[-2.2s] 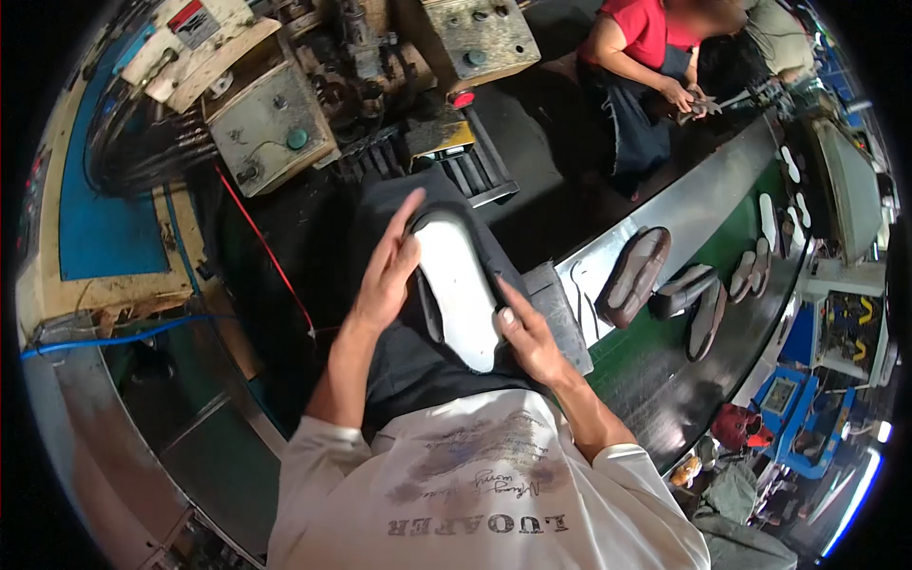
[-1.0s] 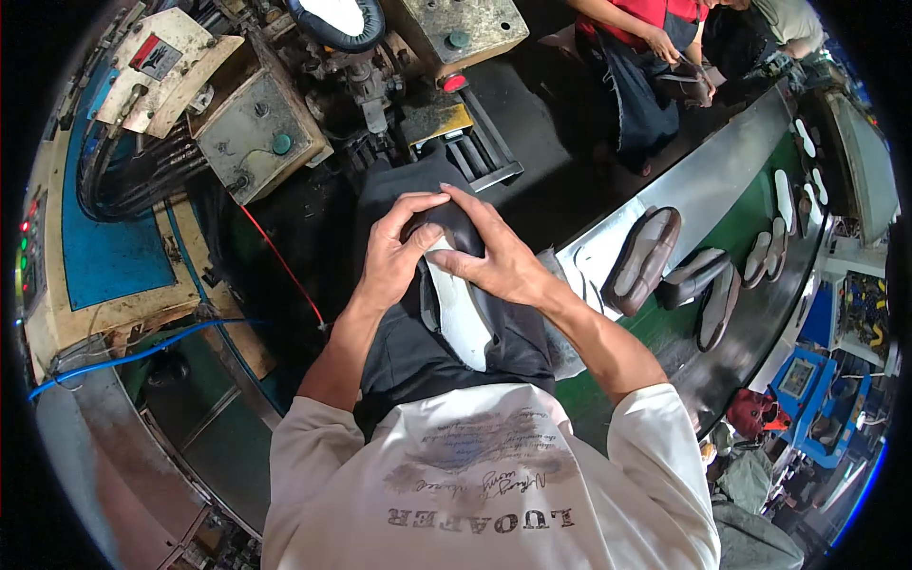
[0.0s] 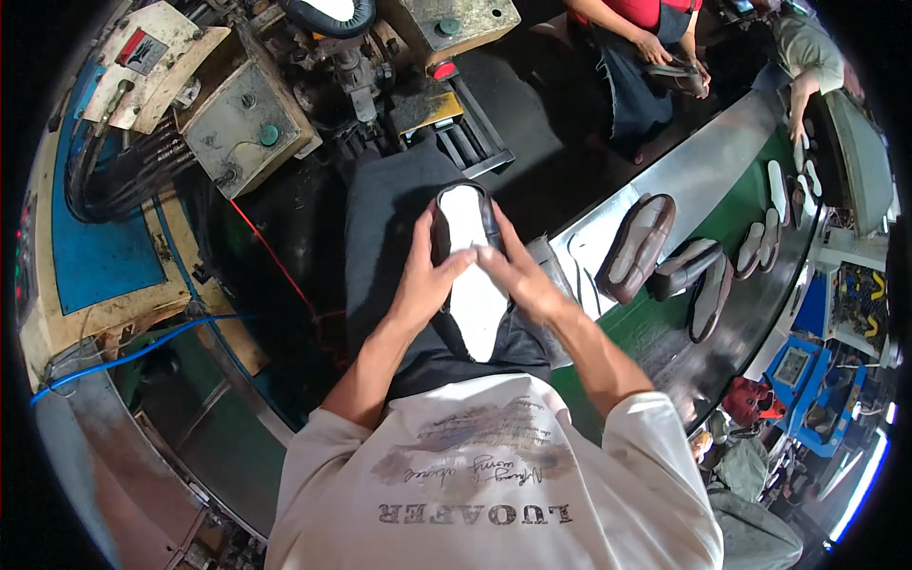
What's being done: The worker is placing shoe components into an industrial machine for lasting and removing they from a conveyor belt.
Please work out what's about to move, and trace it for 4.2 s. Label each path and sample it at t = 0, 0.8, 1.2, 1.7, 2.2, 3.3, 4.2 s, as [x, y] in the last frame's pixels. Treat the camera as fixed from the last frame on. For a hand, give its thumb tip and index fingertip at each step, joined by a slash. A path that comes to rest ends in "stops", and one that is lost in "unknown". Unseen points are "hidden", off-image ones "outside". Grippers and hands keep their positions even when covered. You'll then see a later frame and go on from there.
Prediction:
black shoe with white insole: [472, 274] [462, 243] [461, 238] [508, 103] outside outside outside
black shoe with white insole: [331, 11] [331, 11] [331, 11] outside [233, 184] [379, 204] [369, 200]
left hand: [467, 247]/[444, 208] [418, 179]/[402, 149] [410, 175]/[412, 168] outside [146, 219]/[238, 149] [344, 186]/[369, 182] [366, 203]/[341, 163]
right hand: [480, 251]/[492, 213] [478, 328]/[455, 290] [486, 320]/[463, 288] [516, 198]/[502, 141] [330, 30]/outside outside [318, 147]/[366, 99]

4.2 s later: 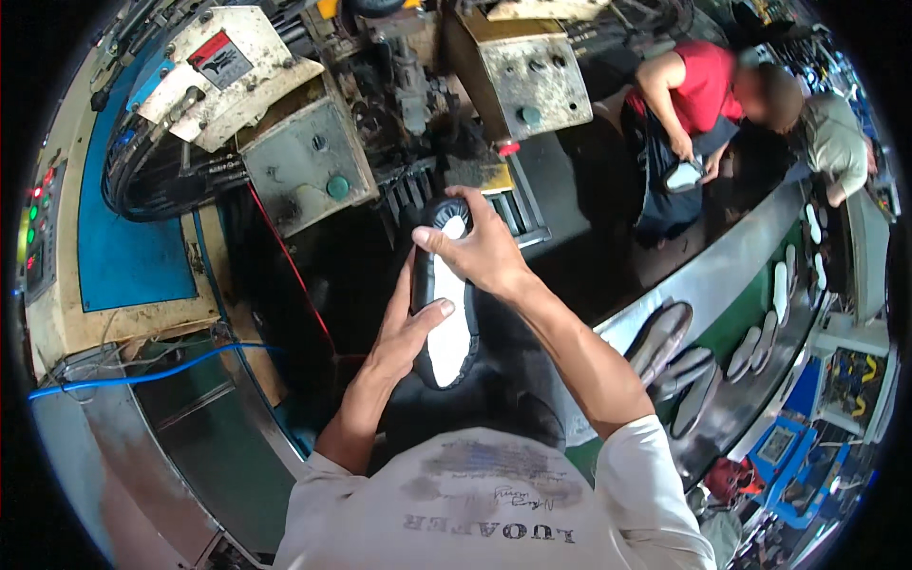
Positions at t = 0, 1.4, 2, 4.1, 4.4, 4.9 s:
black shoe with white insole: [446, 295] [178, 369] stops
black shoe with white insole: [688, 368] [688, 368] [688, 368] [508, 362] stops
left hand: [449, 304]/[421, 248] [282, 348]/[273, 338] [474, 337]/[483, 332] [499, 311]/[502, 280] [501, 313]/[504, 282] [512, 322]/[500, 282]
right hand: [413, 240]/[456, 191] [439, 367]/[432, 354] [681, 453]/[682, 453] [495, 332]/[519, 281] [524, 323]/[535, 285] [531, 323]/[535, 291]

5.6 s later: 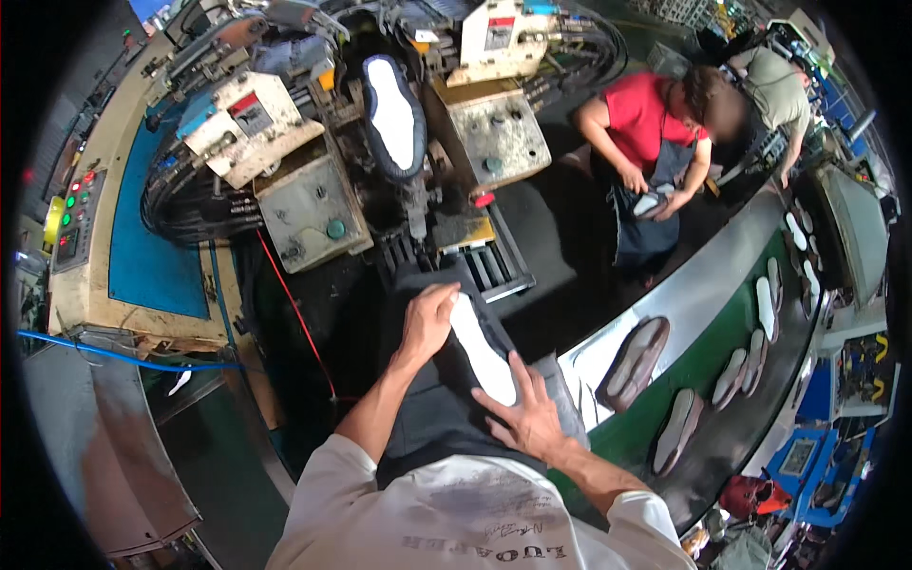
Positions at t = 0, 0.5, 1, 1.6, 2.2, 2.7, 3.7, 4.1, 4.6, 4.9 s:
black shoe with white insole: [390, 117] [392, 109] [331, 228] [345, 300] [373, 274] [387, 245] hidden hidden hidden hidden
black shoe with white insole: [480, 349] [524, 259] [386, 105] [369, 114] [357, 59] [362, 54] [373, 53] stops
brown loafer with white insole: [677, 430] [677, 430] [677, 430] [677, 430] [677, 430] [677, 430] [677, 430] [677, 430] [661, 440] [650, 416]
left hand: [453, 295]/[456, 286] [373, 112]/[380, 100] [283, 262]/[345, 242] [335, 317]/[343, 295] [356, 300]/[361, 268] [391, 288]/[354, 243] [217, 411]/[207, 401] [347, 342]/[346, 327] [437, 329]/[439, 314] [576, 409]/[580, 367]
right hand: [494, 424]/[475, 395] [518, 321]/[520, 275] [386, 163]/[373, 121] [378, 174]/[365, 131] [353, 95]/[347, 63] [353, 96]/[355, 50] [407, 355]/[406, 339] [630, 410]/[639, 403] [647, 448]/[673, 443] [640, 431]/[636, 420]

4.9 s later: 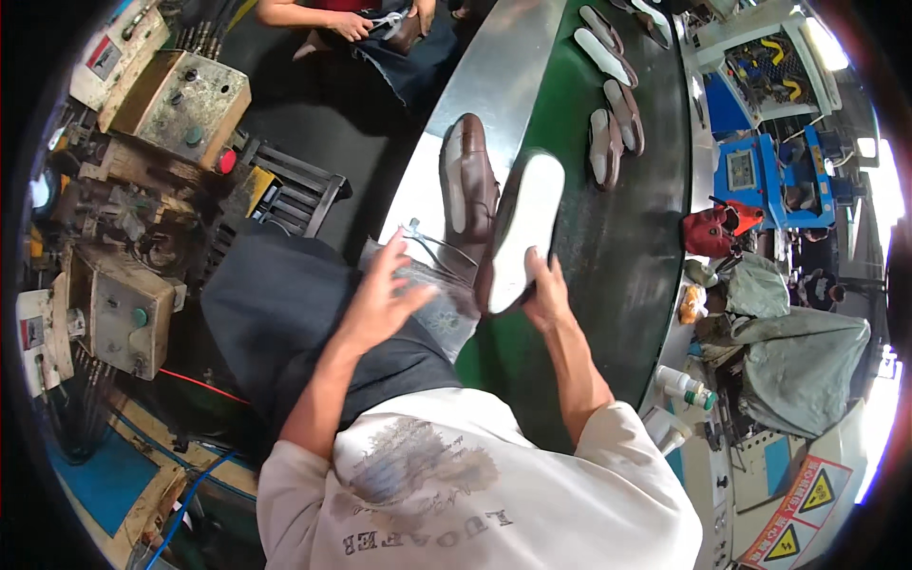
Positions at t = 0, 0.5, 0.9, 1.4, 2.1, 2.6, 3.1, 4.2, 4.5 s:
brown loafer with white insole: [520, 232] [137, 438] [170, 424] [170, 407] [191, 383] [200, 369] [167, 382] [48, 360] hidden
left hand: [422, 285]/[399, 235] [228, 328]/[224, 284] [217, 338]/[206, 294] [224, 323]/[211, 297] [242, 296]/[232, 272] [263, 300]/[248, 279] [306, 356]/[299, 323] [169, 271]/[178, 260] [77, 199]/[88, 191]
right hand: [531, 250]/[524, 238] [334, 325]/[325, 294] [247, 360]/[230, 279] [256, 347]/[232, 278] [254, 320]/[237, 262] [263, 296]/[255, 254] [349, 383]/[299, 346] [338, 341]/[299, 320] [256, 263]/[216, 231]

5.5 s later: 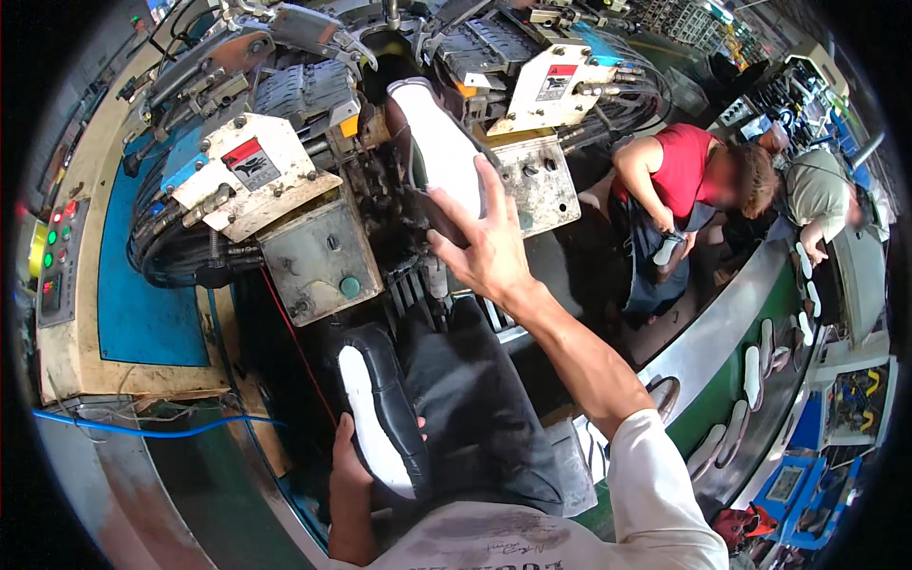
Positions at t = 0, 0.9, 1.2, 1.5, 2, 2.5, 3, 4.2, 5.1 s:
black shoe with white insole: [380, 413] [388, 429] [397, 424] [416, 426] [439, 394] [441, 383] [469, 415] hidden hidden
brown loafer with white insole: [436, 154] [438, 152] [425, 161] [424, 163] [399, 93] [391, 74] hidden [404, 113] [404, 113]
brown loafer with white insole: [663, 398] [663, 398] [663, 398] [663, 398] [663, 398] [663, 398] [663, 398] [663, 398] [632, 415]
left hand: [340, 414]/[390, 395] [354, 425]/[390, 412] [364, 418]/[401, 406] [381, 416]/[414, 405] [417, 382]/[424, 370] [417, 373]/[432, 362] [456, 426]/[448, 380] [300, 421]/[305, 409] [601, 455]/[593, 392]
right hand: [441, 239]/[435, 193] [441, 227]/[443, 179] [419, 247]/[418, 192] [417, 248]/[410, 188] [383, 154]/[383, 104] [370, 147]/[372, 97] [484, 352]/[479, 326] [643, 453]/[645, 448] [678, 372]/[652, 365]

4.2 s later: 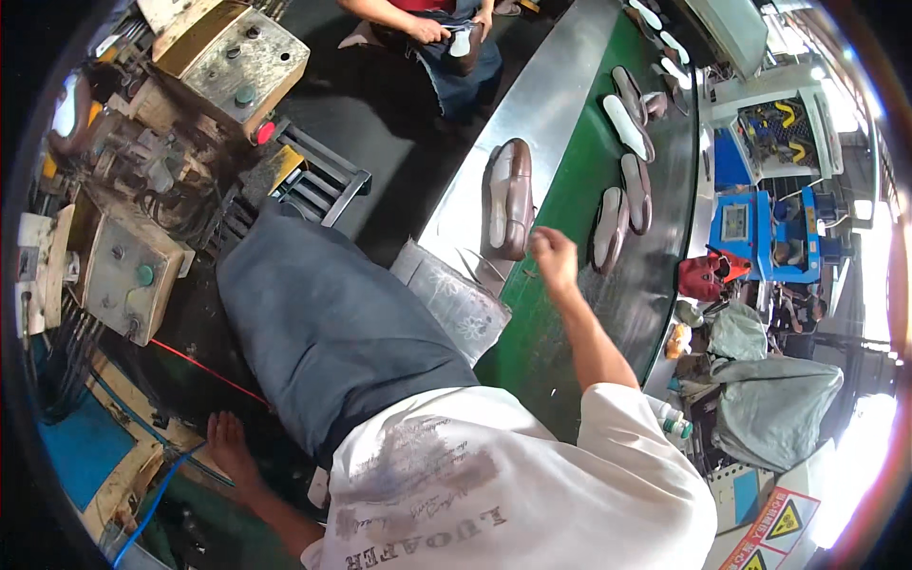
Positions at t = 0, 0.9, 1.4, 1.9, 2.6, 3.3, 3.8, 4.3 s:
brown loafer with white insole: [509, 198] [427, 194] [317, 262] [291, 289] [271, 314] [206, 531] stops
left hand: [212, 430]/[211, 416] [421, 259]/[373, 196] [350, 306]/[306, 255] [332, 324]/[285, 279] [308, 346]/[272, 298] [249, 513]/[224, 520] [246, 533]/[237, 526] [252, 443]/[243, 430]
right hand: [529, 234]/[532, 228] [469, 112]/[435, 125] [332, 234]/[321, 215] [307, 285]/[305, 235] [279, 331]/[283, 252] [317, 269]/[317, 263] [321, 251]/[319, 247] [479, 197]/[482, 187]

